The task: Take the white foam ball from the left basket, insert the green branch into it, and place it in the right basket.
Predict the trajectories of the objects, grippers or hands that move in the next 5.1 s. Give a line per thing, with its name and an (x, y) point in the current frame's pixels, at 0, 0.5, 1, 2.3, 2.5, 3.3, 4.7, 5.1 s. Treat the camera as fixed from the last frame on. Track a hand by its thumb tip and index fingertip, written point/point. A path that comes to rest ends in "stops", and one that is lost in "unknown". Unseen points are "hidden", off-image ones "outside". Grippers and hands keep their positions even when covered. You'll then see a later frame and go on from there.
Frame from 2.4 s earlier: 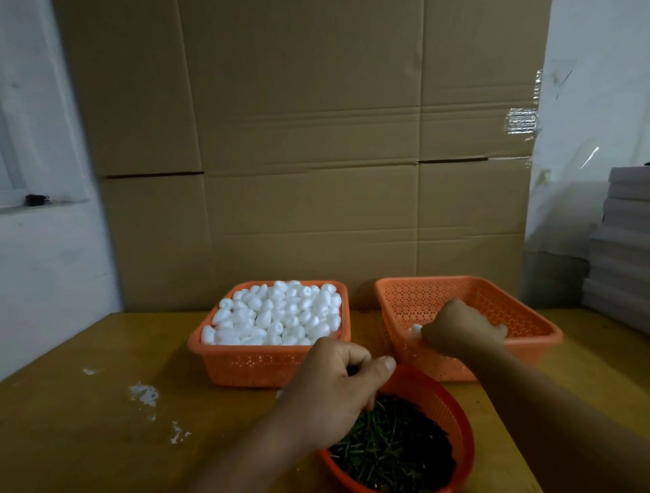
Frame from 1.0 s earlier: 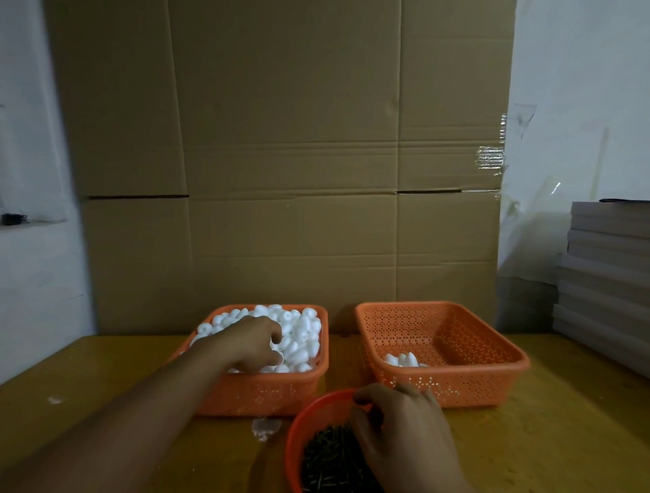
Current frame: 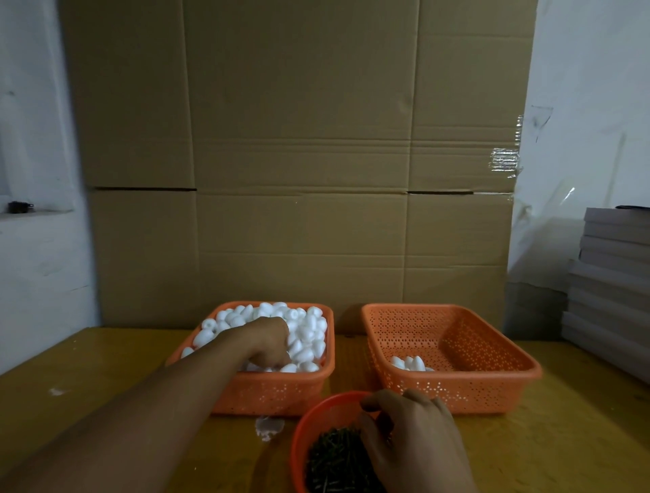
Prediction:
white foam ball: hidden hidden hidden (337, 387) (334, 378) (335, 369) (365, 351) (362, 352)
left hand: (291, 362)/(292, 342) (288, 315)/(287, 308) (299, 332)/(313, 334) (345, 364)/(343, 394) (341, 354)/(349, 384) (341, 334)/(333, 372) (374, 361)/(377, 363) (375, 357)/(374, 369)
right hand: (351, 426)/(354, 408) (352, 416)/(351, 400) (341, 458)/(359, 441) (351, 438)/(374, 448) (354, 413)/(361, 422) (369, 397)/(361, 383) (366, 381)/(360, 385) (366, 383)/(354, 387)

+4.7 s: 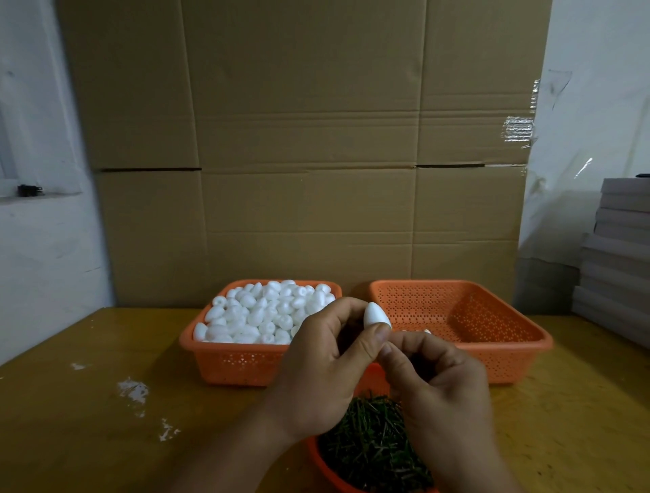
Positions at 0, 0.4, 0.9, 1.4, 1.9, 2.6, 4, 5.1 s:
white foam ball: (376, 318) (373, 318) (374, 316) (403, 298) (407, 312) (407, 329) stops
short green stem: hidden hidden hidden (406, 314) (418, 319) hidden hidden hidden
left hand: (385, 328)/(387, 331) (385, 324)/(385, 336) (385, 324)/(387, 330) (378, 322)/(371, 316) (373, 335)/(353, 368) (385, 346)/(356, 377) (266, 347)/(280, 334) (282, 315)/(289, 302)
right hand: (377, 348)/(370, 351) (376, 349)/(365, 352) (377, 347)/(372, 364) (407, 315)/(405, 324) (413, 310)/(426, 335) (403, 320)/(429, 327) (373, 386)/(373, 397) (371, 383)/(371, 392)

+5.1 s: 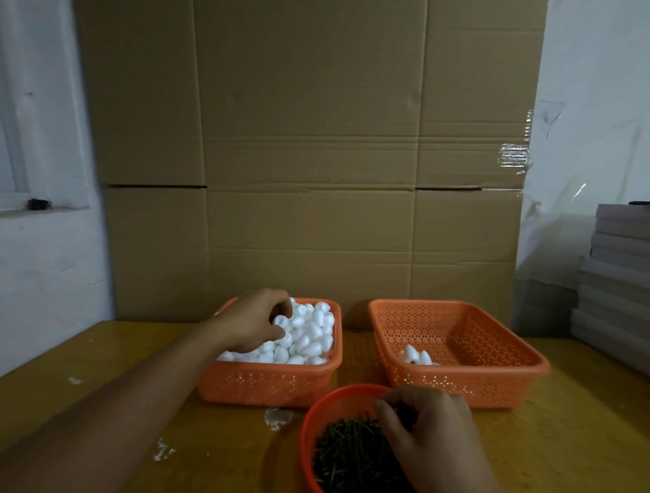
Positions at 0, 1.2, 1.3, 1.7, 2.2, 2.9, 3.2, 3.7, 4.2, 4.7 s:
white foam ball: (281, 323) (343, 351) (343, 350) (338, 349) (331, 347) (334, 367) (339, 373) (347, 382) (341, 376) (347, 376)
left hand: (281, 333)/(289, 320) (352, 360)/(361, 336) (353, 360)/(362, 334) (342, 332)/(371, 323) (339, 319)/(344, 344) (353, 331)/(351, 360) (357, 340)/(357, 360) (370, 349)/(362, 365) (380, 366)/(373, 366) (377, 364)/(384, 365)
right hand: (368, 406)/(367, 415) (355, 472)/(360, 451) (355, 472)/(356, 452) (360, 471)/(357, 461) (355, 416)/(368, 419) (382, 381)/(382, 361) (377, 383)/(377, 365) (370, 385)/(372, 378) (365, 389)/(361, 395) (378, 383)/(371, 375)

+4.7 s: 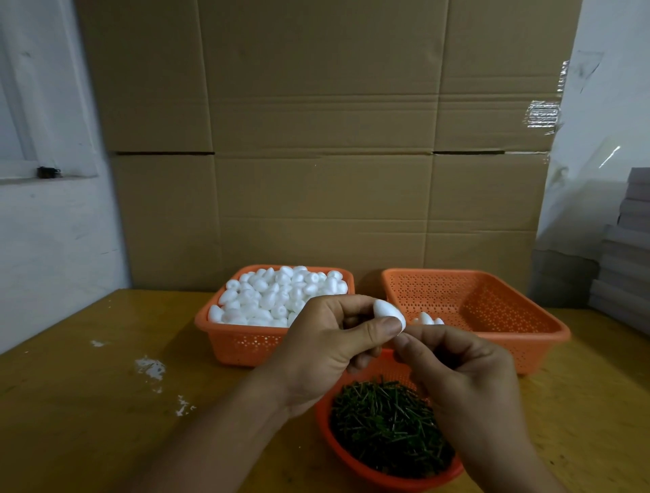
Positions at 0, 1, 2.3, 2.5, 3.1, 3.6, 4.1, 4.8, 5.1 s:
white foam ball: (389, 315) (388, 313) (438, 321) (450, 330) stops
white foam ball: hidden hidden hidden hidden hidden hidden (312, 302) (338, 313) (358, 323)
left hand: (397, 325)/(404, 327) (400, 327)/(402, 325) (372, 341)/(348, 347) (335, 290)/(306, 324) (296, 297)/(304, 303) (312, 329)/(310, 325) (321, 312)/(316, 304) (347, 329)/(353, 310) (365, 327)/(372, 324)
right hand: (399, 343)/(391, 336) (390, 343)/(385, 348) (442, 318)/(452, 324) (452, 312)/(452, 328) (402, 366)/(388, 359) (392, 376)/(379, 370) (392, 377)/(378, 369) (363, 432)/(381, 415) (373, 430)/(380, 421)

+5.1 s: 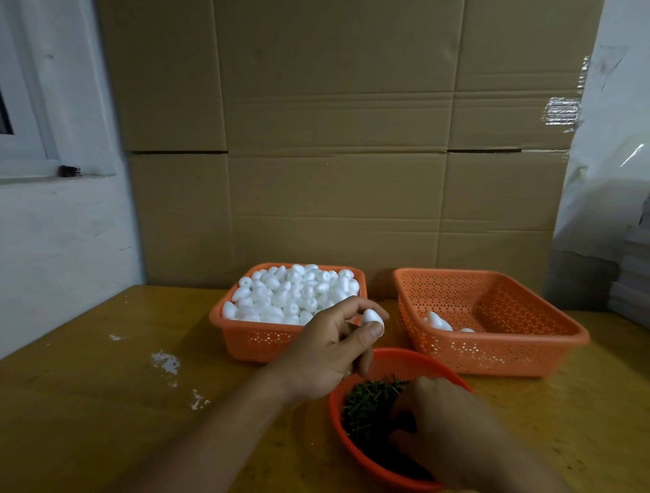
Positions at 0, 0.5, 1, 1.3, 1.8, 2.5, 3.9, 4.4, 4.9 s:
white foam ball: (372, 322) (371, 332) (375, 320) (375, 321) (374, 324) (378, 335) (387, 336) stops
left hand: (379, 326)/(386, 323) (374, 316)/(391, 322) (376, 312)/(400, 316) (376, 307)/(398, 326) (378, 311)/(393, 329) (385, 319)/(387, 341) (401, 351)/(402, 346) (397, 347)/(399, 343) (394, 344)/(395, 343)
right hand: (386, 429)/(393, 420) (405, 435)/(402, 429) (391, 410)/(406, 417) (381, 394)/(400, 403) (392, 391)/(364, 387) (418, 357)/(407, 356) (405, 363)/(398, 349) (405, 361)/(401, 358) (403, 361)/(397, 357)

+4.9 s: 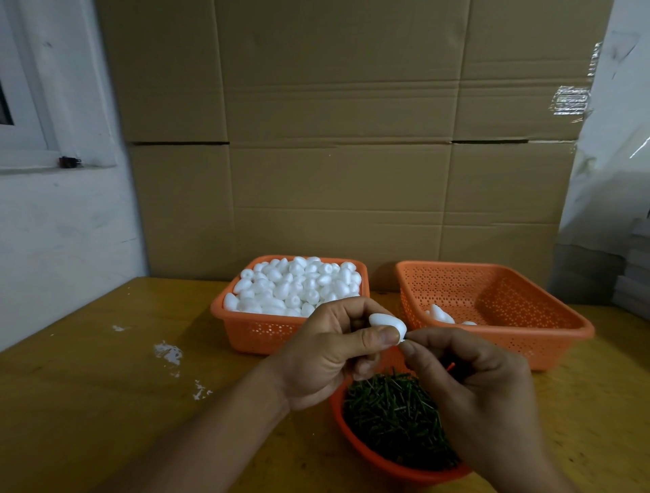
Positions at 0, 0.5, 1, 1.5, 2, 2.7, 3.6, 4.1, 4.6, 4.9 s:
white foam ball: (388, 326) (386, 324) (406, 300) (424, 293) (421, 290) (451, 289) (451, 317) stops
short green stem: (402, 342) (402, 339) hidden hidden hidden (463, 296) hidden hidden hidden hidden
left hand: (396, 335)/(397, 334) (399, 332)/(394, 332) (421, 317)/(410, 314) (441, 302)/(437, 317) (437, 303)/(438, 297) (424, 345)/(378, 368) (434, 381)/(406, 382) (344, 312)/(346, 312) (337, 286)/(333, 282) (333, 300)/(332, 291)
right hand: (405, 352)/(399, 348) (403, 354)/(397, 346) (423, 342)/(406, 329) (428, 333)/(407, 316) (428, 335)/(407, 320) (461, 296)/(461, 312) (465, 302)/(468, 318) (414, 365)/(401, 344) (418, 373)/(403, 350) (416, 371)/(401, 349)

